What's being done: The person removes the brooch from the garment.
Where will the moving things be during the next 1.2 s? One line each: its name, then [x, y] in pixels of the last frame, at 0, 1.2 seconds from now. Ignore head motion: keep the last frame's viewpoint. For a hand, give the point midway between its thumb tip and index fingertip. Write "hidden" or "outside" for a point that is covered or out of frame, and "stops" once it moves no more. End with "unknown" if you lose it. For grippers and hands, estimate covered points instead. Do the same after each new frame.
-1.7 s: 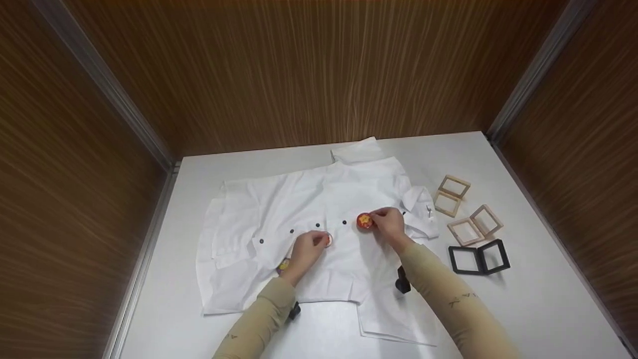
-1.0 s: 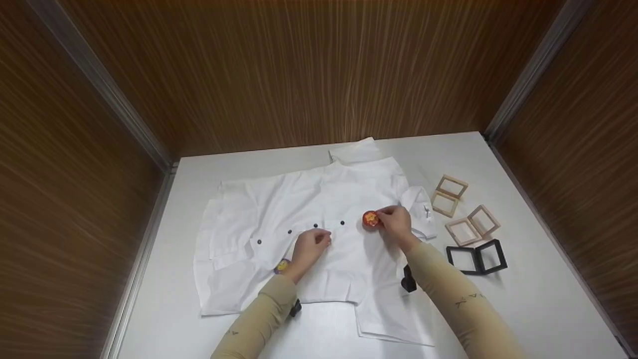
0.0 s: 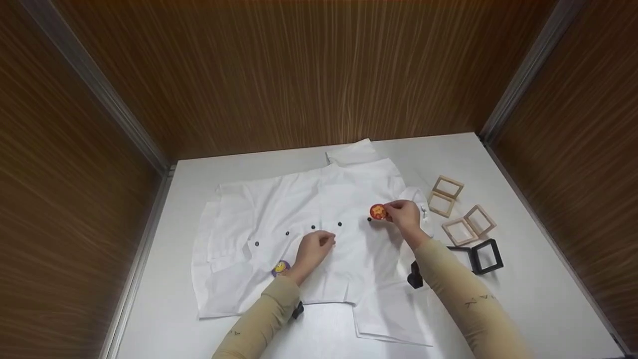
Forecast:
round red and gold brooch: [378, 211] [410, 209]
right hand: [391, 204] [423, 202]

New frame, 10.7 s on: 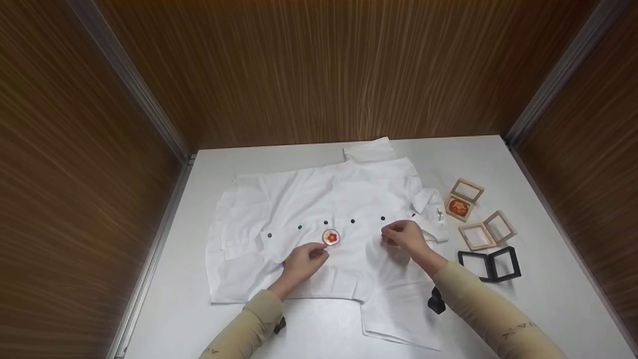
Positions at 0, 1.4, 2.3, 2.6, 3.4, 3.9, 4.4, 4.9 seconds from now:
left hand: [333, 249] [310, 247] [300, 245] [296, 245] [289, 249] [287, 255] stops
right hand: [387, 229] [362, 239] [347, 238] [342, 239] [325, 243] [314, 245] [310, 250] [307, 254]

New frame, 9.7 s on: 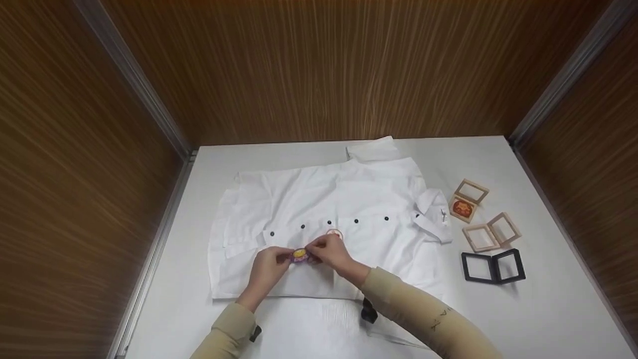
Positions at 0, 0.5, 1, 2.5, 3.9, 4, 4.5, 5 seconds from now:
round purple and yellow brooch: [299, 255] [300, 253] [299, 252] [300, 241] stops
left hand: [297, 254] [299, 253] [299, 253] [305, 239] stops
right hand: [312, 246] [313, 246] [312, 245] [310, 236] stops

